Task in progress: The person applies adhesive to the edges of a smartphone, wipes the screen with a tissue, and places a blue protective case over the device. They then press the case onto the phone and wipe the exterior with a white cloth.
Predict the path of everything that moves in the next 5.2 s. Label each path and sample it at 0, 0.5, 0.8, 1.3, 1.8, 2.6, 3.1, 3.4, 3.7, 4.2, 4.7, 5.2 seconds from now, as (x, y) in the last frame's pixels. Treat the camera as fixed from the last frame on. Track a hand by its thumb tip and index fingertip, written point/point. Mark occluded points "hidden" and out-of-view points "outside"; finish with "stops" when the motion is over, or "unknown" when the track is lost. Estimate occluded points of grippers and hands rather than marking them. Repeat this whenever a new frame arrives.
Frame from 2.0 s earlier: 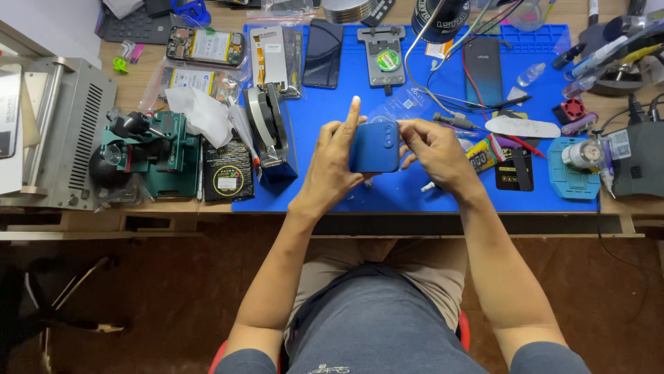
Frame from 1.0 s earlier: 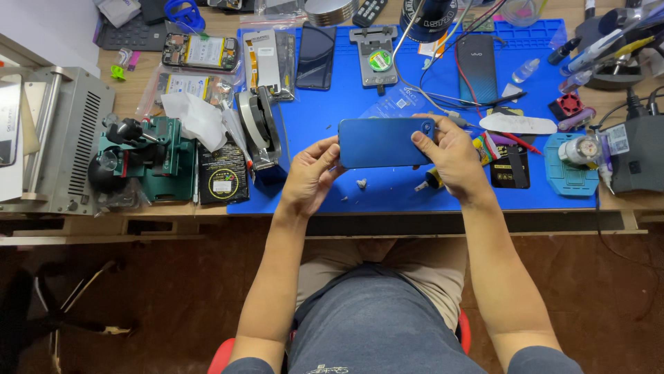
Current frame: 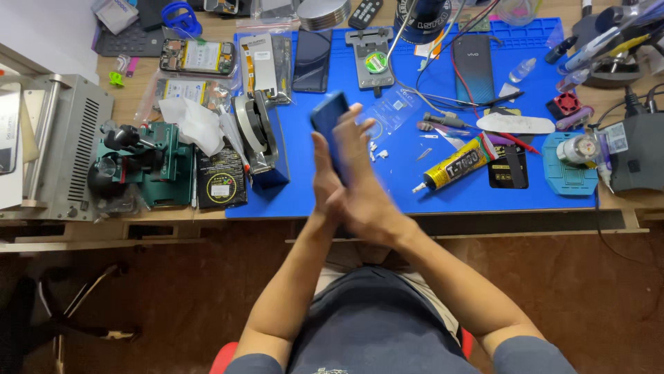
blue phone case: (334, 133) (320, 141) (324, 114) (329, 137) (323, 158) (324, 149) (334, 171) (340, 183) (346, 155) (344, 132) (343, 138) (342, 139)
black smartphone: (312, 59) (312, 59) (312, 59) (312, 59) (312, 59) (336, 90) (369, 126) (362, 145) (354, 146) (344, 130) (344, 139) (342, 139)
left hand: (322, 141)/(351, 114) (290, 146)/(330, 111) (307, 135)/(297, 113) (311, 143)/(324, 131) (320, 173)/(314, 151) (321, 158)/(315, 140) (300, 142)/(346, 141) (311, 142)/(358, 150) (301, 132)/(337, 143) (325, 150)/(318, 139) (329, 154)/(320, 140) (325, 150)/(317, 139)
right hand: (332, 208)/(336, 125) (336, 177)/(319, 147) (320, 154)/(322, 118) (345, 163)/(319, 161) (292, 64)/(330, 45) (344, 130)/(332, 91) (392, 114)/(393, 96) (371, 127)/(364, 111) (366, 124)/(363, 110) (407, 83)/(381, 75) (376, 98)/(361, 111) (387, 100)/(372, 116)

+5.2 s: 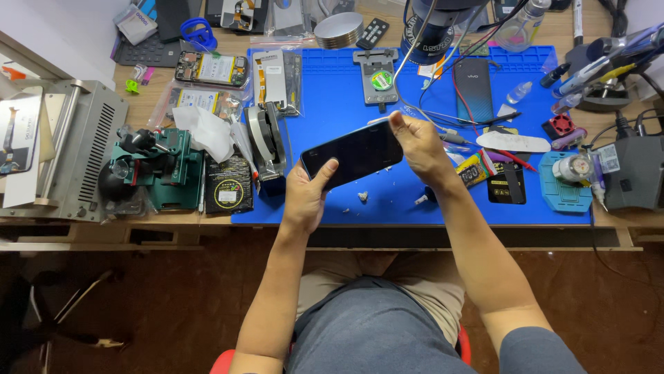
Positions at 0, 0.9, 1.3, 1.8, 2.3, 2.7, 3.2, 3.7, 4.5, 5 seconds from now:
blue phone case: (353, 154) (353, 172) (337, 164) (340, 159) (342, 153) (343, 152) (348, 156) (349, 155) (350, 154) (335, 154)
black smartphone: (353, 154) (353, 172) (333, 163) (339, 158) (342, 152) (343, 152) (348, 155) (349, 154) (349, 154) (335, 153)
left hand: (337, 162)/(329, 153) (305, 162)/(369, 171) (311, 157)/(355, 165) (310, 156)/(361, 165) (313, 148)/(362, 148) (316, 145)/(363, 147) (321, 146)/(366, 153) (322, 147)/(371, 152) (323, 145)/(372, 152) (302, 128)/(355, 120)
right hand: (397, 119)/(381, 134) (379, 133)/(371, 125) (371, 171)/(359, 163) (377, 172)/(367, 156) (401, 157)/(403, 160) (431, 157)/(426, 179) (405, 180)/(389, 164) (397, 178)/(386, 159) (400, 166)/(402, 171) (437, 164)/(428, 190)

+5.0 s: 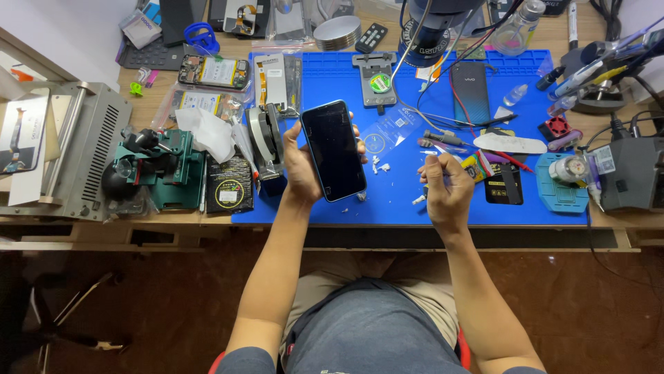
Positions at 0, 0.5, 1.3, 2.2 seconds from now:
left hand: (300, 125)/(353, 118) (302, 116)/(364, 121) (307, 117)/(370, 124) (311, 118)/(364, 126)
right hand: (433, 161)/(425, 187) (431, 165)/(425, 191) (418, 172)/(426, 180) (482, 163)/(479, 176)

